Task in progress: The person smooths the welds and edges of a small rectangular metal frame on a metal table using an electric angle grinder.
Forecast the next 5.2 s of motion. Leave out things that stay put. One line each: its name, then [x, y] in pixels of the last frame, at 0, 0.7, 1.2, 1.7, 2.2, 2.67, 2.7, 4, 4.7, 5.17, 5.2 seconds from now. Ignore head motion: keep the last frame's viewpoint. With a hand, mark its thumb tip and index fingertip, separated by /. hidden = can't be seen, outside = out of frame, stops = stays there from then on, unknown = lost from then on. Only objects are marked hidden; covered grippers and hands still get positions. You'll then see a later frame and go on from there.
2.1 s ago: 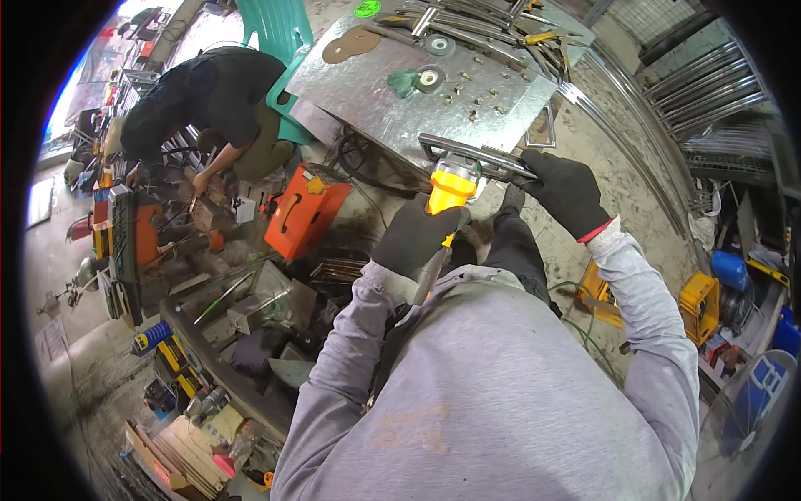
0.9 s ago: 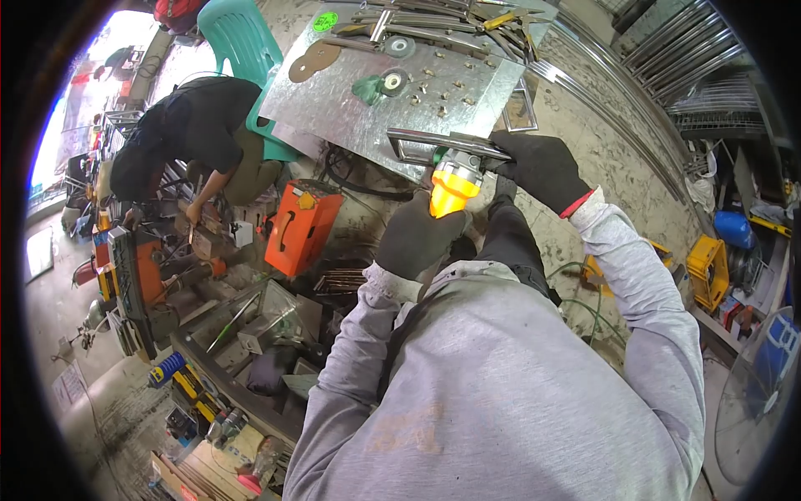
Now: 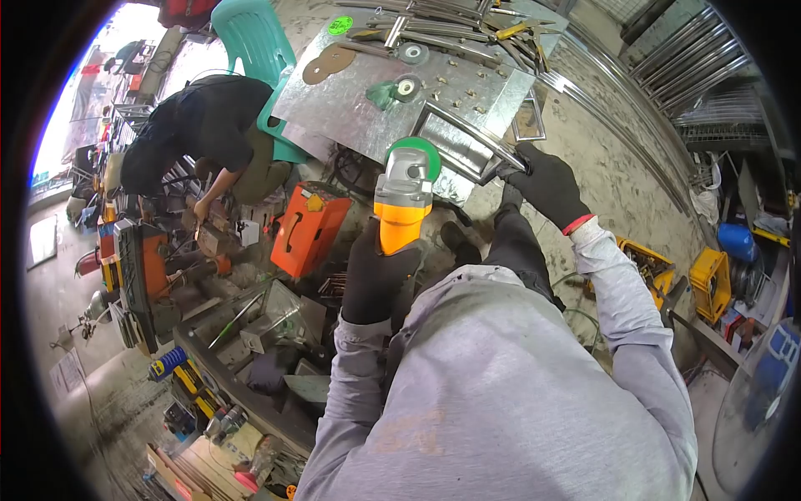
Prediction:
yellow angle grinder with green disc: [402, 210] [449, 219] [446, 224] [445, 217] [443, 214] [440, 215] [432, 212] [450, 215] [432, 201] stops
rectangular steel tube frame: [459, 143] [448, 159] [452, 155] [453, 152] [458, 150] stops
left hand: [421, 243]/[416, 224] [456, 250]/[433, 239] [451, 254]/[429, 242] [449, 247]/[429, 237] [448, 243]/[430, 232] [445, 245]/[430, 229] [439, 244]/[427, 230] [452, 246]/[447, 235] [441, 231]/[434, 227] [439, 228]/[438, 220] [442, 231]/[440, 222]
right hand: [504, 172]/[515, 150] [494, 185]/[499, 162] [498, 178]/[506, 159] [496, 176]/[507, 154] [503, 168]/[509, 143] [505, 168]/[508, 147] [505, 169]/[509, 148] [502, 176]/[511, 154] stops

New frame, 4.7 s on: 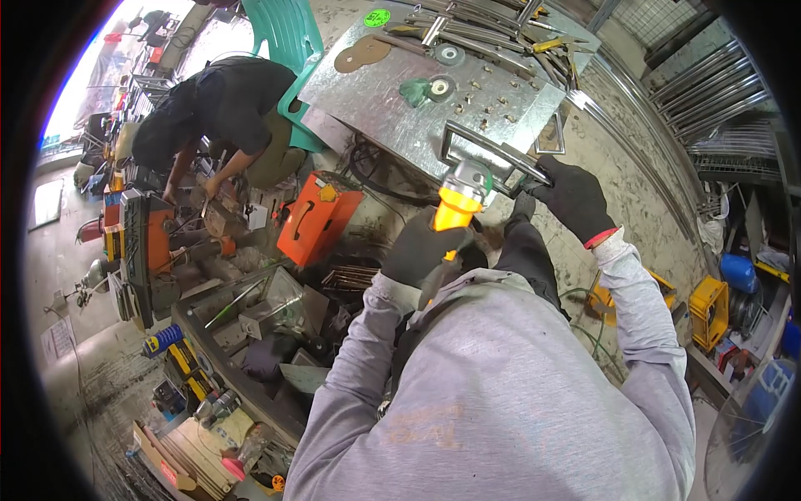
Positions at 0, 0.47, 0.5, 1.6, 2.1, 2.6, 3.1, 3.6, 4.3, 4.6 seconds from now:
yellow angle grinder with green disc: [458, 203] [458, 201] [463, 205] [436, 216] [484, 226] [492, 228] [487, 232] [340, 260] [351, 261] [376, 242]
rectangular steel tube frame: [488, 158] [488, 155] [490, 155] [494, 160] [495, 158] [498, 163] [504, 164] [483, 167] [492, 166] [511, 168]
left hand: [465, 233]/[457, 229] [463, 230]/[462, 223] [465, 233]/[463, 225] [432, 244]/[412, 227] [485, 258]/[467, 233] [494, 260]/[474, 244] [483, 264]/[472, 244] [361, 286]/[361, 267] [370, 284]/[370, 267] [389, 269]/[387, 251]
right hand: [529, 187]/[538, 165] [531, 183]/[541, 166] [532, 182]/[542, 166] [536, 164]/[541, 144] [543, 174]/[550, 155] [544, 186]/[552, 165] [546, 187]/[553, 165] [545, 168]/[538, 156] [550, 138]/[539, 136] [494, 87]/[503, 93]

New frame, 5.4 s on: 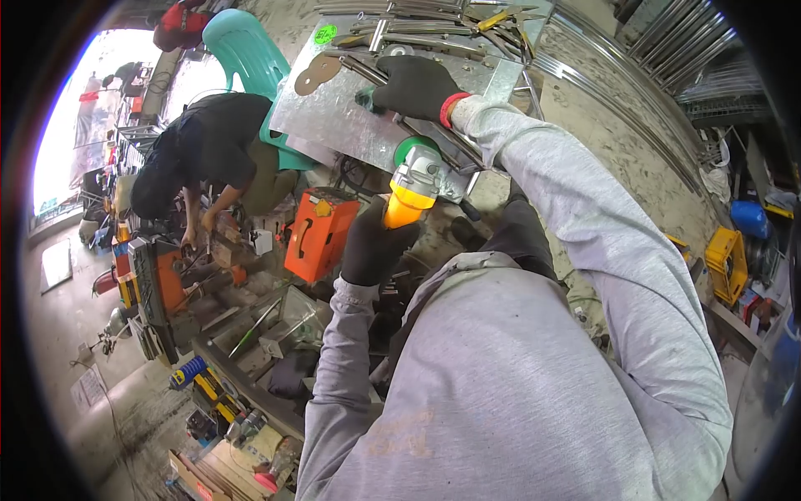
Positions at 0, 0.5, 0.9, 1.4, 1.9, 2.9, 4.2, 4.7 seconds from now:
yellow angle grinder with green disc: [411, 197] [423, 197] [416, 196] [395, 203] [393, 197] [399, 202] [413, 194] [413, 189]
rectangular steel tube frame: [441, 148] [436, 140] [436, 137] [431, 138] [426, 162] [424, 141] [447, 158] [447, 166]
left hand: [418, 226]/[406, 215] [425, 226]/[409, 210] [423, 224]/[405, 206] [406, 231]/[393, 219] [401, 227]/[379, 207] [408, 234]/[395, 221] [422, 225]/[403, 213] [427, 222]/[401, 205]
right hand: [375, 96]/[383, 76] [361, 99]/[377, 82] [377, 94]/[385, 78] [373, 90]/[379, 72] [336, 109]/[341, 96] [365, 93]/[369, 78] [397, 94]/[408, 79] [393, 103]/[411, 85]

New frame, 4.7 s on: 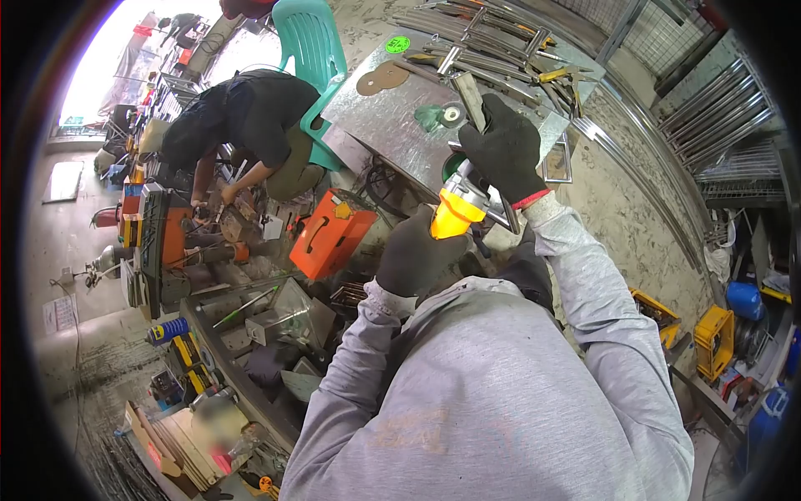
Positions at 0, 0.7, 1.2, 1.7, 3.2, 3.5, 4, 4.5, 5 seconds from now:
yellow angle grinder with green disc: [458, 208] [463, 223] [435, 237] [359, 262] [366, 268] stops
rectangular steel tube frame: [494, 194] [492, 180] [520, 180] [528, 205] [513, 174] [510, 182] [510, 191] [520, 172] [508, 179]
left hand: [464, 240]/[443, 220] [470, 254]/[447, 236] [442, 268]/[436, 252] [375, 280]/[377, 274] [383, 285]/[384, 278] stops
right hand: [462, 126]/[480, 115] [475, 119]/[490, 105] [550, 124]/[552, 124] [588, 177]/[573, 173] [588, 194]/[586, 179] [584, 200]/[582, 184] [582, 212]/[582, 195] [578, 197]/[568, 190] [592, 176]/[576, 171]

